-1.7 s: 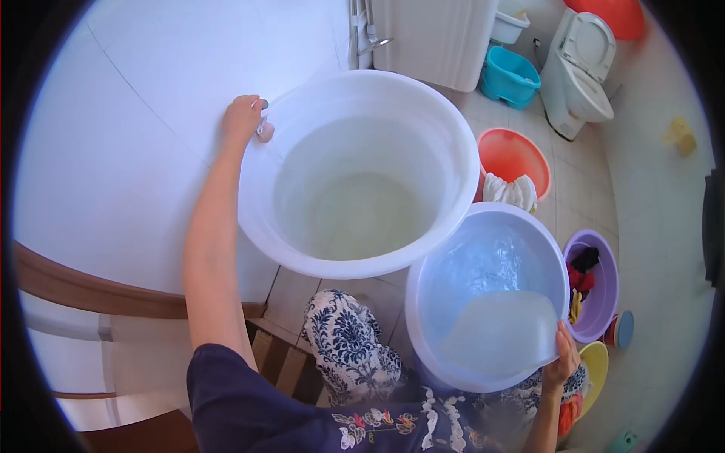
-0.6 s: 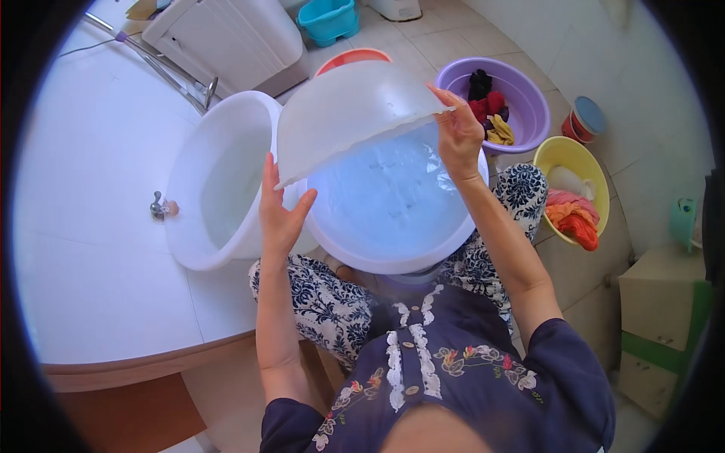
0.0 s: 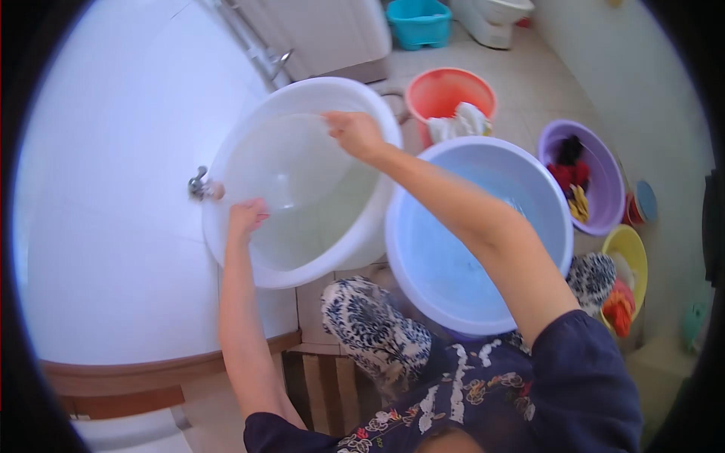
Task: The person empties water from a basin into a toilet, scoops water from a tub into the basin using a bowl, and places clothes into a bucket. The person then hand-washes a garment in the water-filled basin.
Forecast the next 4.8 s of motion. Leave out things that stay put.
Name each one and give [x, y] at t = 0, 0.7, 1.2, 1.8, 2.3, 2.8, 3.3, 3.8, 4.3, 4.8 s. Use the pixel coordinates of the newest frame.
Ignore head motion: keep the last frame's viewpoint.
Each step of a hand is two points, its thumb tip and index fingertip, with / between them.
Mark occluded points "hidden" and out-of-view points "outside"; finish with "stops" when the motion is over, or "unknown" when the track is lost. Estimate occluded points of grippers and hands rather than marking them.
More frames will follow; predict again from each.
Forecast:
translucent plastic bowl: [291, 162] [311, 177] [297, 171] [374, 174] [450, 197] [482, 199] [272, 117] [303, 171] [282, 146] [382, 153]
left hand: [260, 201]/[260, 202] [271, 199]/[270, 202] [247, 184]/[246, 183] [281, 170]/[270, 159] [410, 163]/[407, 146] [495, 204]/[520, 195] [210, 153]/[201, 150] [260, 199]/[258, 197] [228, 187]/[225, 183] [303, 176]/[294, 166]
right hand: [331, 133]/[323, 120] [351, 152]/[351, 159] [347, 137]/[346, 148] [470, 161]/[451, 174] [489, 212]/[475, 213] [484, 242]/[478, 234] [486, 267]/[482, 263] [485, 265]/[481, 262] [503, 255]/[497, 250] [501, 255]/[496, 251]

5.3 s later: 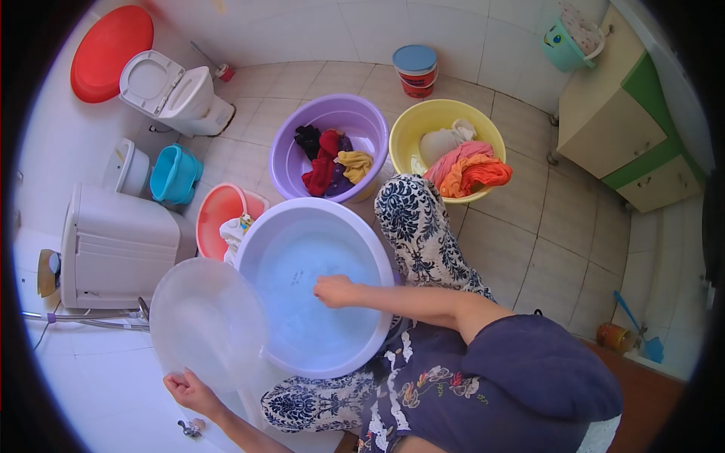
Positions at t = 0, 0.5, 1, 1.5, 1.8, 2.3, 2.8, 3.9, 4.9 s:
translucent plastic bowl: [207, 324] [154, 363] [207, 384] [214, 378] [211, 377] [212, 377] [214, 379] [222, 386] [222, 386]
white garment: [463, 130] [463, 130] [455, 139] [451, 141] [447, 138] [432, 124] [455, 110] [303, 296] [280, 312]
left hand: [183, 370]/[183, 380] [167, 416]/[173, 424] [213, 427]/[212, 431] [224, 416]/[219, 420] [221, 418]/[216, 422] [219, 418]/[215, 421] [212, 421]/[208, 421] [289, 322]/[273, 320] [276, 302]/[281, 288]
right hand: [322, 297]/[321, 296] [349, 173]/[345, 165] [449, 144]/[454, 131] [452, 145]/[452, 133] [454, 143]/[456, 133] [447, 122]/[452, 115] [468, 77]/[472, 76] [316, 254]/[312, 241] [292, 335]/[285, 328]

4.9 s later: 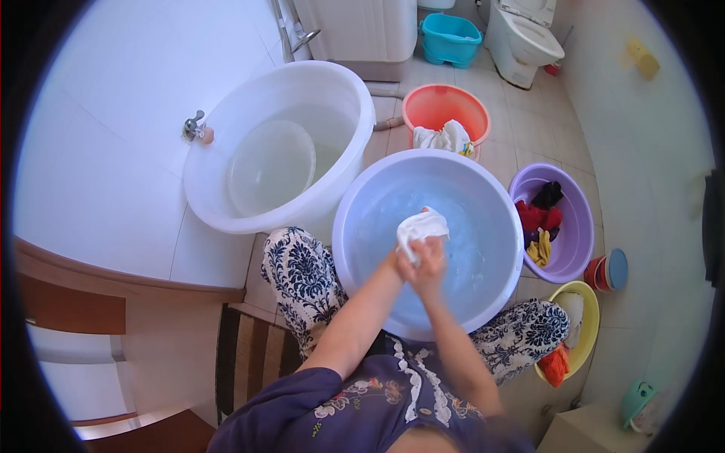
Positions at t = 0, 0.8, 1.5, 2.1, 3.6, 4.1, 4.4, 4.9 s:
white garment: [421, 229] [419, 235] [424, 237] [425, 242] [434, 246] [431, 258] [421, 245] [434, 222]
left hand: [420, 215]/[435, 217] [388, 228]/[380, 207] [417, 212]/[423, 215] [402, 232]/[396, 220] [397, 243]/[385, 222] [392, 272]/[402, 241] [399, 234]/[393, 234] [426, 221]/[444, 218]
right hand: [406, 253]/[416, 245] [437, 248]/[445, 230] [436, 227]/[444, 225] [450, 233]/[456, 230] [466, 230]/[475, 219] [455, 248]/[459, 229] [458, 231]/[463, 230] [421, 240]/[432, 230]

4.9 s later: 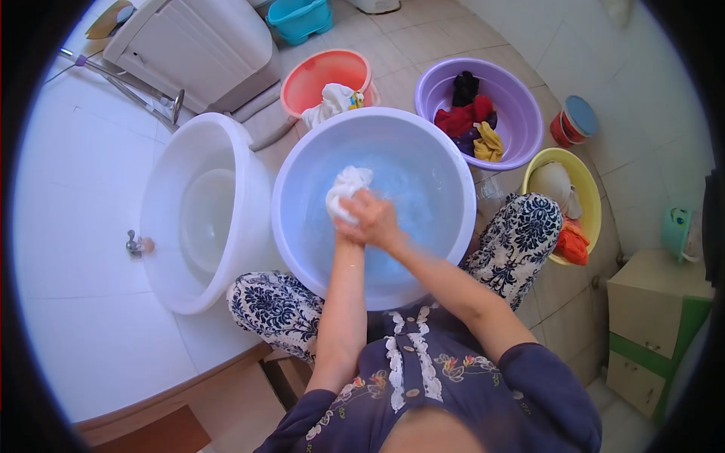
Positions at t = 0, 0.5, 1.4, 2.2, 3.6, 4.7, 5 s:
white garment: [348, 193] [367, 210] [365, 197] [340, 196] [355, 202] [354, 197] [364, 198]
left hand: [343, 195]/[362, 180] [353, 228]/[338, 215] [354, 206]/[338, 201] [324, 182]/[343, 174] [331, 191]/[340, 188] [331, 187]/[337, 184] [353, 220]/[336, 208]
right hand: [342, 218]/[346, 203] [395, 220]/[388, 200] [378, 188]/[385, 172] [336, 227]/[331, 207] [366, 193]/[374, 179] [365, 185]/[372, 178] [379, 214]/[376, 189]

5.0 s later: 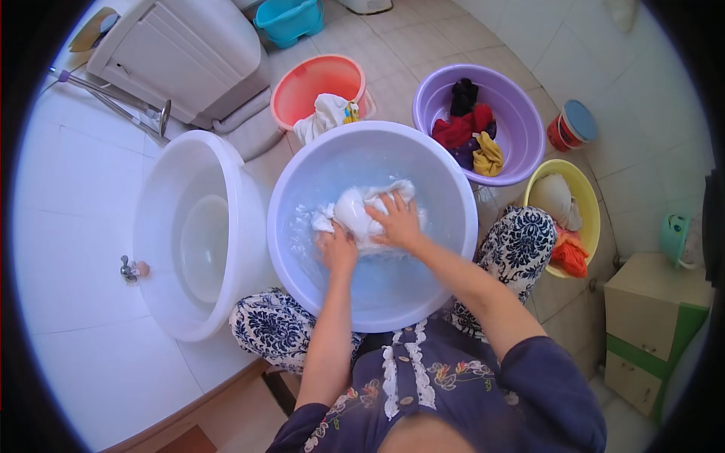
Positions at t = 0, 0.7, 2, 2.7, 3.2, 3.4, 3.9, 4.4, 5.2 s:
white garment: [361, 214] [337, 221] [352, 226] [342, 219] [354, 216] [358, 211] [339, 228] [359, 213] [336, 225]
left hand: [351, 236]/[332, 224] [341, 201]/[357, 192] [345, 218]/[339, 207] [321, 203]/[345, 197] [336, 206]/[333, 201] [355, 233]/[338, 223] [329, 204]/[349, 197] [344, 213]/[336, 210] [331, 211]/[341, 203]
right hand: [377, 231]/[373, 206] [338, 251]/[338, 231] [370, 215]/[373, 200] [346, 245]/[340, 229] [368, 202]/[372, 192] [372, 224]/[373, 203] [340, 260]/[341, 249] [372, 194]/[375, 184] [333, 251]/[339, 241]

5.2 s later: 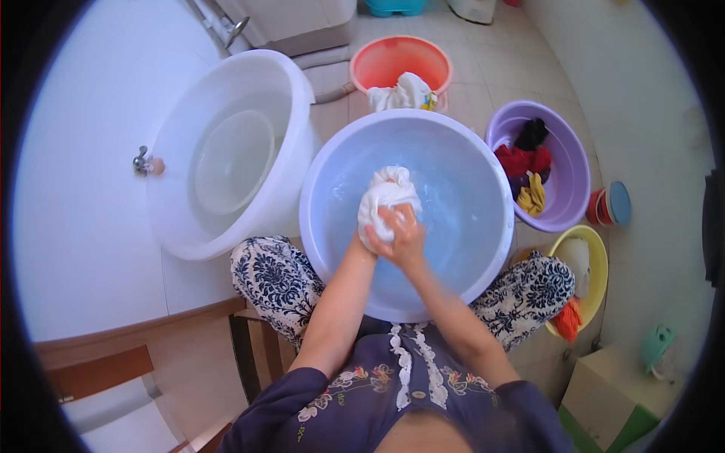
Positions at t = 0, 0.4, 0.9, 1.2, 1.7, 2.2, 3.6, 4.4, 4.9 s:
white garment: [387, 200] [406, 195] [389, 196] [407, 198] [406, 204] [409, 205] [398, 208] [394, 214] [385, 213]
left hand: [386, 184]/[399, 181] [387, 203]/[369, 191] [379, 176]/[402, 174] [399, 179]/[406, 179] [365, 182]/[342, 171] [368, 196]/[362, 207] [296, 183]/[299, 194] [377, 242]/[367, 209] [359, 190]/[394, 188]
right hand: [375, 224]/[386, 216] [418, 196]/[427, 182] [376, 225]/[388, 212] [418, 197]/[432, 185] [438, 191]/[451, 177] [457, 180]/[458, 175] [464, 153]/[475, 133] [425, 238]/[421, 205] [378, 240]/[389, 214]

